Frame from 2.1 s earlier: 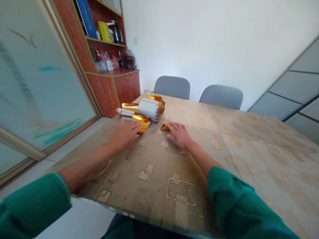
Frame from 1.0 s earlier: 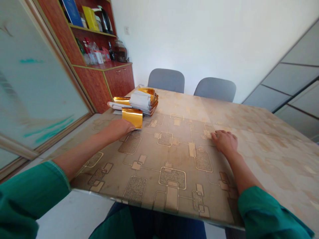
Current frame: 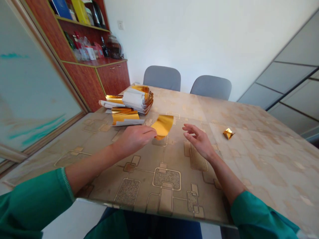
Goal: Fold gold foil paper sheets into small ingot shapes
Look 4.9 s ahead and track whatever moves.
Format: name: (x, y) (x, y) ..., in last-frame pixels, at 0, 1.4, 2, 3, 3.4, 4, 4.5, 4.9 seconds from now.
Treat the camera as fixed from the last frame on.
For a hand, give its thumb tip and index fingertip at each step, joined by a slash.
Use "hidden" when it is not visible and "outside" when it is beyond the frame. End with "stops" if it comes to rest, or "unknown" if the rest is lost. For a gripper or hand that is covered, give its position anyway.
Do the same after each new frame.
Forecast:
gold foil paper sheet: (162, 126) (175, 156) (177, 154) stops
left hand: (155, 138)/(157, 140) (164, 144)/(169, 144) (163, 160)/(171, 161) (169, 187)/(176, 162) (170, 187)/(177, 162) (170, 186)/(176, 163) (167, 187)/(175, 163) (160, 181)/(171, 163)
right hand: (185, 133)/(184, 125) (184, 167)/(180, 167) (177, 155)/(178, 156) (176, 146)/(179, 148) (175, 144)/(181, 147) (180, 141)/(183, 145) (182, 165)/(180, 162) (186, 167)/(182, 163)

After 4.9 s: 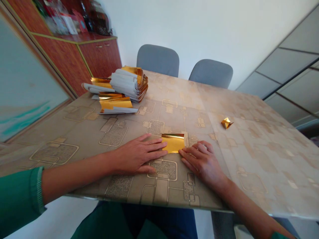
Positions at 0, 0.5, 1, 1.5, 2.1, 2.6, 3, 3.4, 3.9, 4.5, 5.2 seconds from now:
left hand: (155, 172)/(167, 154) (168, 155)/(166, 153) (169, 152)/(167, 149) (167, 148)/(166, 149) (167, 150)/(165, 150) (165, 148)/(165, 148) (166, 149)/(165, 149) (166, 149)/(166, 148) (164, 145)/(168, 145) (173, 176)/(176, 152) (171, 173)/(175, 151)
right hand: (183, 158)/(179, 153) (179, 144)/(176, 139) (180, 142)/(179, 140) (176, 150)/(176, 152) (178, 152)/(178, 152) (179, 149)/(179, 151) (180, 149)/(180, 152) (180, 149)/(180, 151) (178, 144)/(177, 145) stops

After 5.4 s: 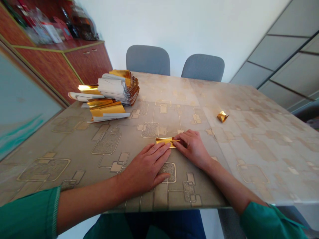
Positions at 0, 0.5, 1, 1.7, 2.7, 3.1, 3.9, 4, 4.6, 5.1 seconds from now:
left hand: (170, 174)/(172, 152) (170, 175)/(172, 152) (170, 173)/(172, 152) (169, 174)/(172, 152) (168, 170)/(170, 146) (168, 168)/(170, 143) (168, 169)/(169, 144) (169, 169)/(170, 144) (168, 167)/(170, 143) (154, 159)/(159, 143)
right hand: (174, 142)/(175, 144) (174, 142)/(176, 144) (174, 142)/(176, 144) (174, 143)/(176, 144) (174, 140)/(177, 142) (173, 137)/(176, 140) (173, 137)/(176, 139) (174, 137)/(176, 139) (167, 157)/(167, 140) (172, 157)/(169, 140)

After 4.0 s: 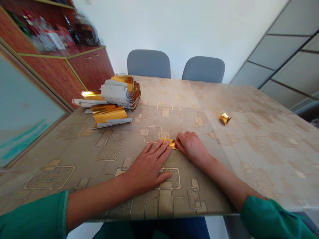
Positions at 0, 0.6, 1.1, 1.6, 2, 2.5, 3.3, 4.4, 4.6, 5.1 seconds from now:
gold foil paper sheet: (171, 143) (169, 142) (167, 143) (171, 144) (170, 147) (170, 147) (170, 148) (168, 153) (168, 157) (169, 157)
left hand: (172, 174)/(172, 149) (171, 172)/(172, 148) (157, 164)/(162, 148) (168, 145)/(166, 148) (165, 150)/(164, 153) (163, 147)/(163, 148) (164, 146)/(163, 148) (161, 158)/(162, 150) (158, 164)/(162, 159) (159, 171)/(162, 157)
right hand: (176, 141)/(179, 143) (170, 162)/(170, 144) (175, 162)/(172, 144) (177, 152)/(170, 146) (175, 152)/(172, 150) (176, 148)/(178, 151) (177, 148)/(178, 150) (177, 153)/(179, 157) (177, 159)/(180, 164) (178, 167)/(178, 162)

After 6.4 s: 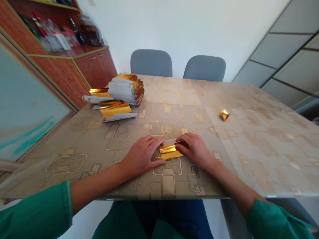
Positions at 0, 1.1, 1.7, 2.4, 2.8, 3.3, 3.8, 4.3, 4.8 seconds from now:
gold foil paper sheet: (170, 149) (170, 147) (169, 142) (170, 143) (171, 143) (169, 143) (169, 143) (170, 144) (172, 145)
left hand: (166, 160)/(165, 143) (165, 154)/(163, 153) (162, 147)/(164, 142) (165, 151)/(167, 147) (164, 155)/(169, 149) (164, 155)/(169, 149) (160, 163)/(166, 151) (164, 151)/(167, 145) (163, 153)/(167, 147)
right hand: (177, 145)/(177, 144) (177, 143)/(176, 144) (175, 141)/(176, 143) (175, 140)/(178, 142) (177, 140)/(178, 139) (176, 142)/(175, 139) (179, 145)/(174, 140) (177, 144)/(175, 140) (182, 150)/(177, 145)

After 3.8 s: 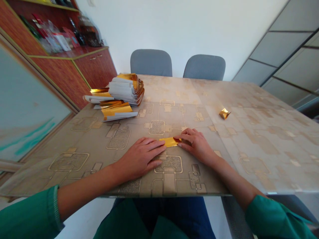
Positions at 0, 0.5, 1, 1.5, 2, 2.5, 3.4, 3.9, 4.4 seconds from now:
gold foil paper sheet: (170, 142) (171, 142) (173, 144) (172, 147) (169, 149) (168, 147) stops
left hand: (161, 161)/(167, 150) (164, 150)/(168, 144) (164, 151)/(168, 146) (164, 153)/(163, 154) (162, 157)/(162, 156) (162, 151)/(159, 152) (162, 150)/(157, 150) (172, 160)/(175, 153) (169, 176)/(172, 154)
right hand: (179, 144)/(175, 139) (177, 142)/(175, 139) (183, 148)/(178, 144) (178, 154)/(177, 150) (175, 158)/(176, 158) (175, 151)/(178, 155) (175, 148)/(178, 152) (176, 148)/(179, 148) (179, 147)/(181, 148)

